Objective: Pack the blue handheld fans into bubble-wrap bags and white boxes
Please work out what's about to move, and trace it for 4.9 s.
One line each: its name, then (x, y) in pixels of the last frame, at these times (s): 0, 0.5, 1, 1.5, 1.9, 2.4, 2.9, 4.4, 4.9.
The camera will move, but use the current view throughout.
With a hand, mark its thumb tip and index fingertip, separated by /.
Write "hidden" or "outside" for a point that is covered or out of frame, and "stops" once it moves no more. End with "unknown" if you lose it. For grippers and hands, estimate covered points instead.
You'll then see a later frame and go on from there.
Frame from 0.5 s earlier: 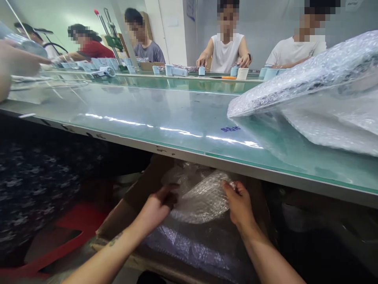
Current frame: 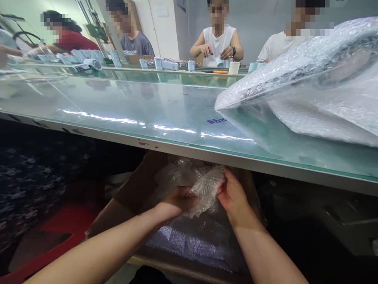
thick bunch of bubble-wrap bags: (206, 191) (203, 190) (212, 196) (255, 217) (217, 207) (215, 203) (204, 197) (209, 229) (223, 211)
left hand: (201, 197)/(200, 194) (203, 182)/(199, 186) (210, 190)/(207, 192) unknown
right hand: (224, 164)/(222, 169) (217, 201)/(222, 194) (235, 194)/(228, 194) (269, 223)/(274, 206) (229, 213)/(228, 210) (220, 197)/(219, 209) (225, 194)/(220, 201) (229, 202)/(218, 217) (232, 223)/(236, 205)

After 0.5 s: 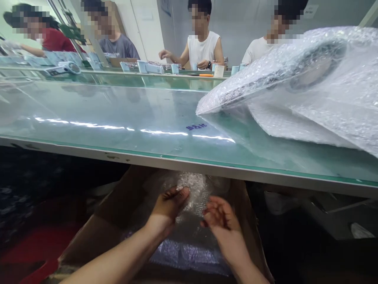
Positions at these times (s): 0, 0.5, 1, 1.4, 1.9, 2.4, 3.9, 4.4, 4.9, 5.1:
thick bunch of bubble-wrap bags: (192, 197) (202, 202) (246, 218) (207, 213) (204, 209) (193, 205) (199, 238) (215, 215) (197, 223) (206, 211)
left hand: (191, 188)/(187, 193) (199, 196)/(196, 198) unknown
right hand: (207, 207)/(212, 199) (224, 198)/(219, 198) (259, 224)/(263, 205) (220, 218)/(219, 215) (210, 203)/(209, 215) (214, 198)/(210, 206) (218, 207)/(208, 224) (224, 228)/(228, 207) (210, 231)/(205, 206) (220, 210)/(211, 214)

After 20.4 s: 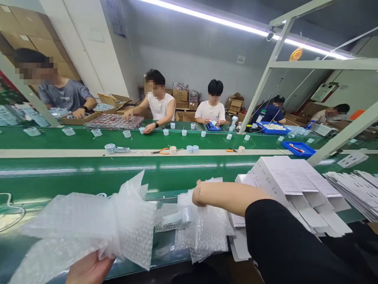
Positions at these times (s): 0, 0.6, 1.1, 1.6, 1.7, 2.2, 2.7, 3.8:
loose bunch of bubble-wrap bags: hidden (148, 200) (175, 210) (196, 218) (190, 220) (198, 211) (190, 210) (193, 209)

